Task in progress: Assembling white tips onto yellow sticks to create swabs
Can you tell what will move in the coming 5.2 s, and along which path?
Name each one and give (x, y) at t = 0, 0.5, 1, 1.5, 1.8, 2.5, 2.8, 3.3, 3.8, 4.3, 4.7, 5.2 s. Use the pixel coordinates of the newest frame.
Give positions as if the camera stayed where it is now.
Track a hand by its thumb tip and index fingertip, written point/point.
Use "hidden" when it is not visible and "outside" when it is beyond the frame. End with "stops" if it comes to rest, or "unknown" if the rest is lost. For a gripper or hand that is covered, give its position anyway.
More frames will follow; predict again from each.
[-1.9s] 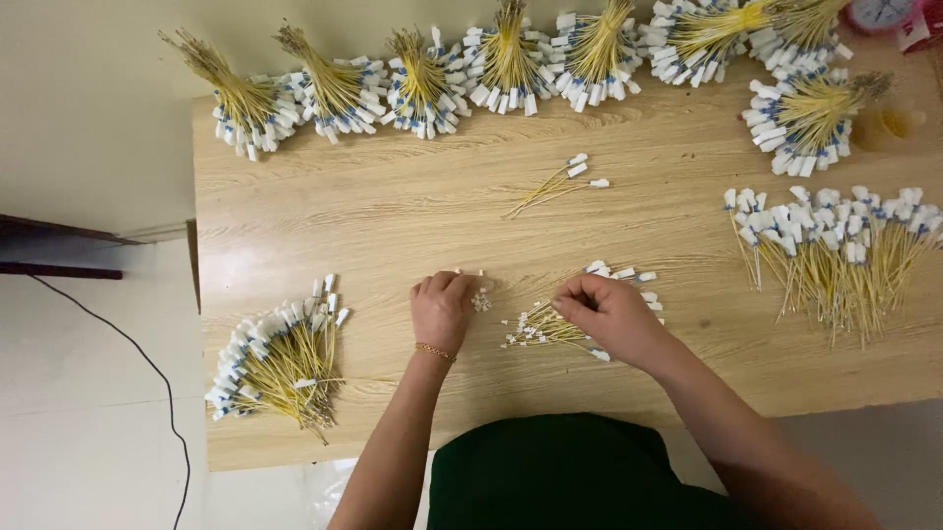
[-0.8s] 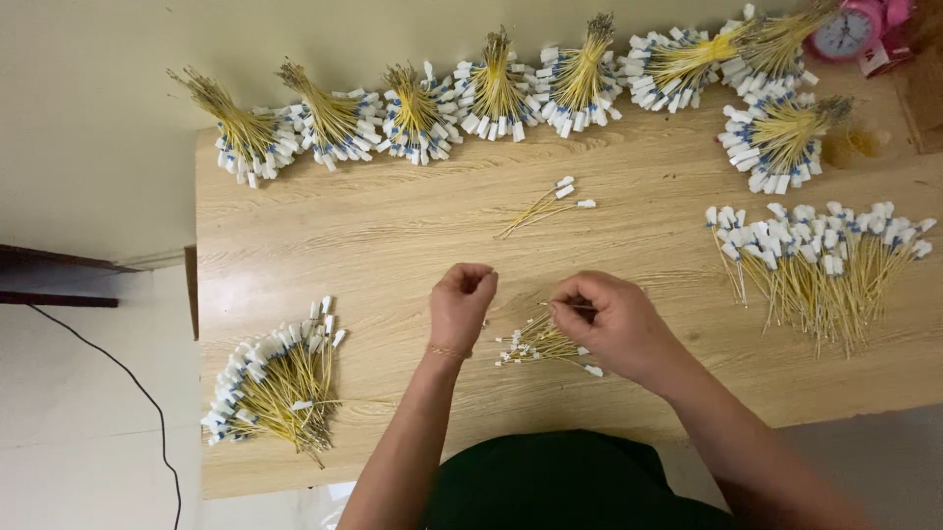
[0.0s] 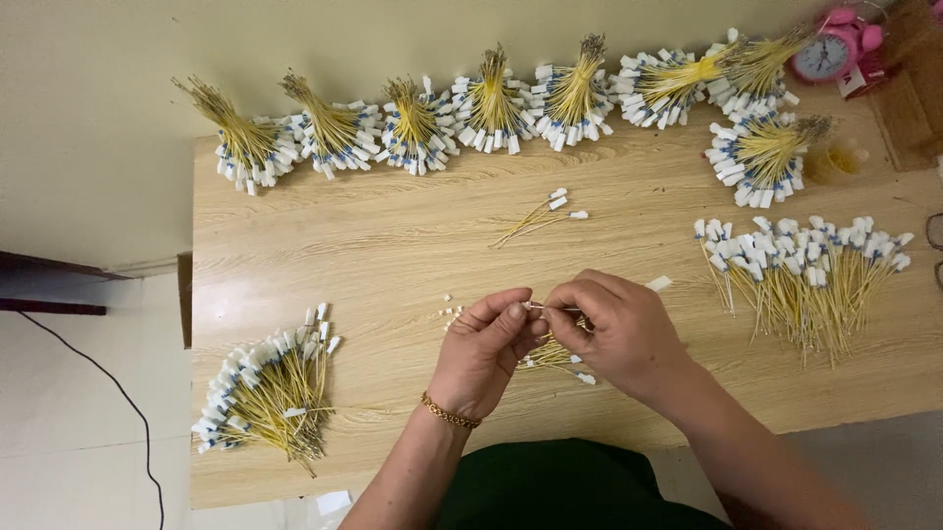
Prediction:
yellow wire with white tip: (589, 299) (594, 296) (592, 295) (585, 310) (583, 312) (603, 296) (598, 295) (559, 323) hidden hidden hidden hidden
yellow wire with white tip: (544, 222) (544, 222) (544, 222) (544, 222) (544, 222) (544, 222) (544, 222) (545, 217) (543, 240) (573, 268) (567, 315) (551, 346)
left hand: (517, 310)/(526, 293) (520, 310)/(527, 295) (520, 308)/(527, 297) (517, 307)/(525, 297) (511, 303)/(520, 294) (520, 308)/(527, 299) (529, 309)/(534, 301) (522, 325)/(520, 317) (530, 261)/(523, 232) (513, 288)/(520, 291) (520, 321)/(520, 323) (509, 364)/(511, 373)
right hand: (546, 306)/(550, 310) (548, 303)/(553, 309) (549, 303)/(555, 309) (543, 302)/(538, 305) (544, 308)/(544, 307) (556, 301)/(557, 312) (551, 299)/(553, 310) (581, 228)/(584, 219) (575, 235)/(576, 231) (615, 265)/(614, 262) (538, 319)/(532, 311) (529, 352)/(525, 352)

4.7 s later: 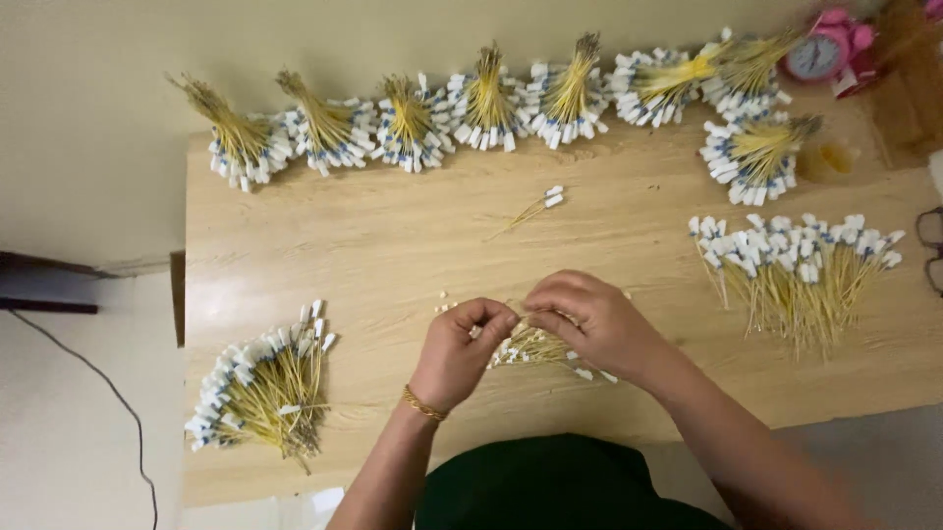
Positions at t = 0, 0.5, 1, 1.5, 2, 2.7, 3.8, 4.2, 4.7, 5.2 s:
yellow wire with white tip: (560, 312) (545, 344) (550, 317) (559, 290) (565, 309) (569, 309) (564, 301) (562, 299) (567, 308) (566, 306)
tiny white plastic cap: hidden hidden hidden (486, 280) (507, 304) (512, 305) (506, 298) (504, 296) (511, 300) (512, 301)
left hand: (513, 318)/(513, 320) (502, 361)/(505, 370) (444, 301)/(438, 294) (481, 284)/(481, 275) (498, 306)/(507, 292) (503, 307)/(510, 293) (510, 307)/(514, 298) (495, 297)/(501, 288) (501, 302)/(507, 292) (502, 300)/(509, 290)
right hand: (531, 316)/(526, 308) (522, 349)/(519, 349) (522, 325)/(520, 321) (528, 289)/(527, 285) (532, 305)/(533, 306) (535, 304)/(538, 308) (524, 303)/(529, 306) (532, 290)/(523, 294) (529, 299)/(534, 304) (529, 296)/(540, 305)

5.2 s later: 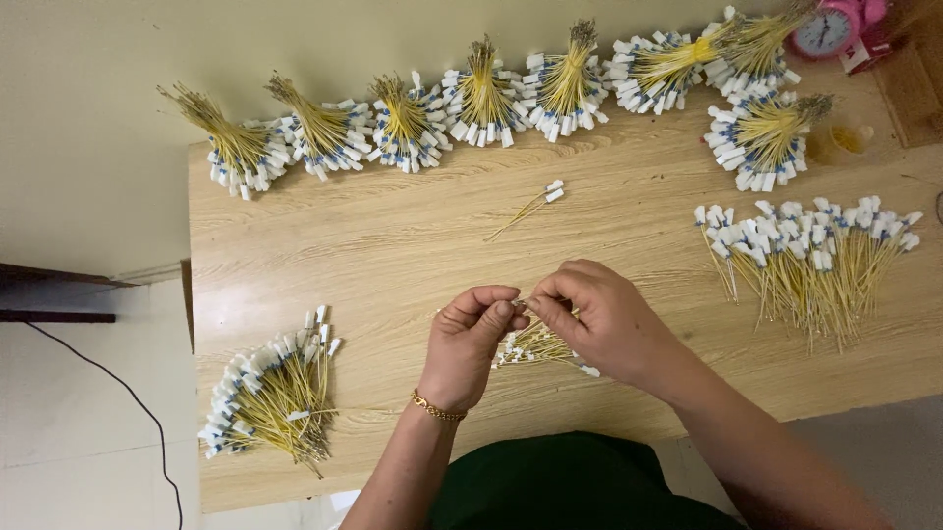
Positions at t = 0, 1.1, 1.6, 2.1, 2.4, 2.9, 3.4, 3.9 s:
yellow wire with white tip: (570, 308) (561, 326) hidden hidden hidden hidden hidden hidden
yellow wire with white tip: (526, 213) (526, 213) (528, 214) (553, 275) (545, 313) (535, 351) (545, 301) (548, 292)
left hand: (505, 303)/(512, 292) (529, 333)/(527, 335) (513, 304)/(511, 292) (541, 286)/(542, 280) (494, 324)/(496, 326) (502, 369)/(505, 380) (442, 315)/(438, 309) (468, 291)/(470, 284)
right hand: (530, 300)/(543, 308) (566, 231)/(566, 228) (552, 207)/(550, 204) (579, 270)/(569, 278) (590, 297)/(592, 298) (510, 361)/(516, 369) (522, 304)/(520, 306) (511, 298)/(507, 300)

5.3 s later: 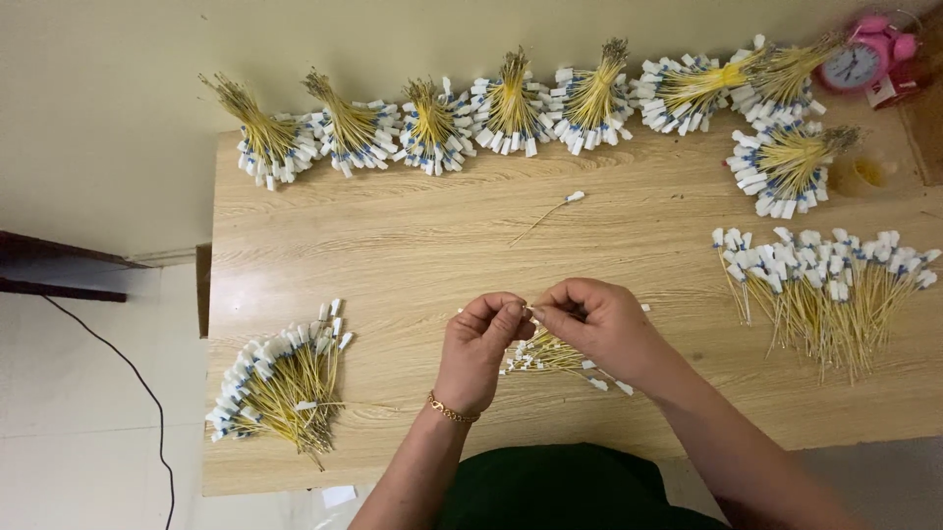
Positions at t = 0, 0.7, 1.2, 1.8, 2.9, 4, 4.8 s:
yellow wire with white tip: (581, 308) (581, 307) (582, 309) (580, 313) (582, 314) (588, 300) (570, 328)
left hand: (516, 306)/(521, 304) (512, 303)/(518, 298) (519, 307)/(523, 302) (509, 297)/(516, 294) (516, 303)/(522, 298) (520, 299)/(524, 297) (540, 322)/(538, 327)
right hand: (538, 314)/(538, 319) (542, 308)/(546, 312) (538, 313)/(544, 315) (541, 310)/(538, 311) (547, 307)/(555, 315) (541, 292)/(545, 300) (557, 288)/(556, 290)

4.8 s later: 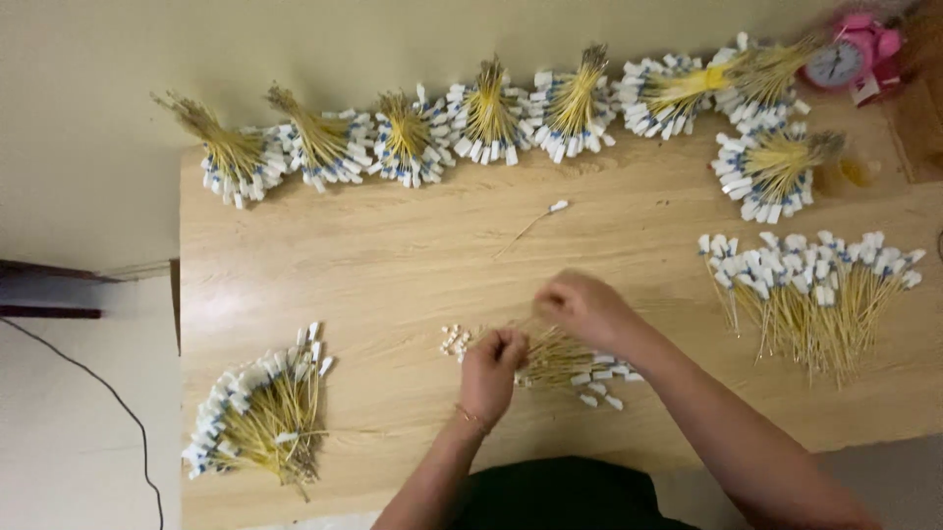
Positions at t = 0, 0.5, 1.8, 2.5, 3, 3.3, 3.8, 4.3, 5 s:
yellow wire with white tip: (532, 225) (540, 219) (543, 390) (550, 354) (558, 350) (562, 362) (565, 364) (579, 355) (572, 362)
tiny white plastic cap: hidden hidden hidden hidden (483, 326) (502, 341) (510, 347) stops
left hand: (526, 339)/(524, 344) (503, 321)/(501, 310) (506, 392)/(505, 396) (449, 330)/(447, 326) (484, 333)/(478, 323) (505, 351)/(499, 335) (511, 356)/(509, 340) (513, 356)/(513, 342) (508, 349)/(510, 336)
right hand: (541, 309)/(541, 310) (562, 220)/(551, 209) (514, 384)/(514, 388) (527, 360)/(525, 359) (522, 347)/(521, 343) (529, 356)/(528, 351) (532, 359)/(534, 356) (538, 357)/(539, 362) (528, 358)/(528, 358)

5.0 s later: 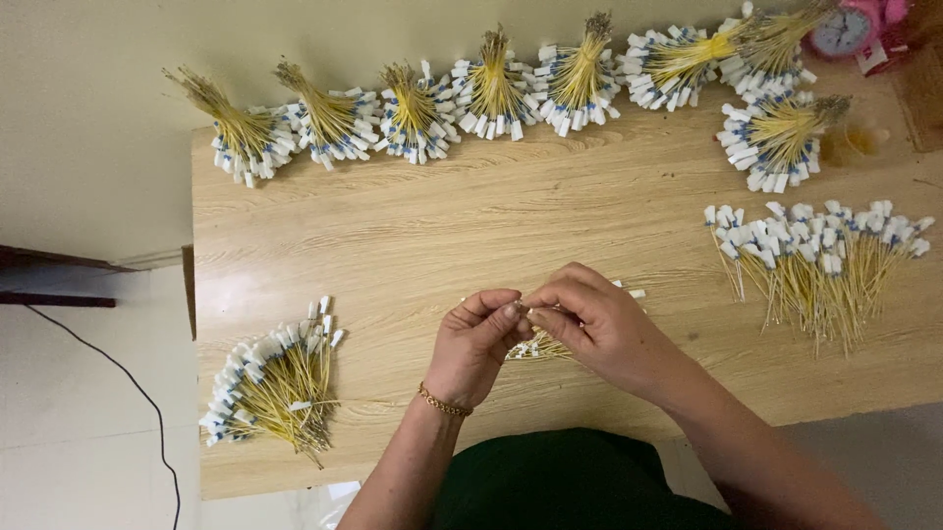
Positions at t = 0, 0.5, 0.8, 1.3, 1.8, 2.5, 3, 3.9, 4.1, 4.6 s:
yellow wire with white tip: (578, 309) (586, 301) (594, 300) (603, 298) (599, 304) (582, 324) hidden hidden hidden hidden
small bunch of white-tipped yellow wires: hidden hidden hidden hidden hidden hidden (748, 265) (629, 237) stops
left hand: (515, 310)/(516, 297) (515, 311)/(519, 298) (518, 312)/(519, 300) (522, 314)/(524, 302) (530, 314)/(532, 305) (530, 333)/(528, 324) (531, 350)/(534, 338) (525, 359)/(533, 350) stops
right hand: (535, 308)/(534, 308) (541, 307)/(547, 311) (542, 307)/(547, 316) (550, 303)/(556, 316) (540, 308)/(550, 317) (545, 317)/(548, 312) (723, 270)/(758, 270) (676, 236)/(670, 225) (701, 277)/(694, 254) (625, 262)/(656, 231)

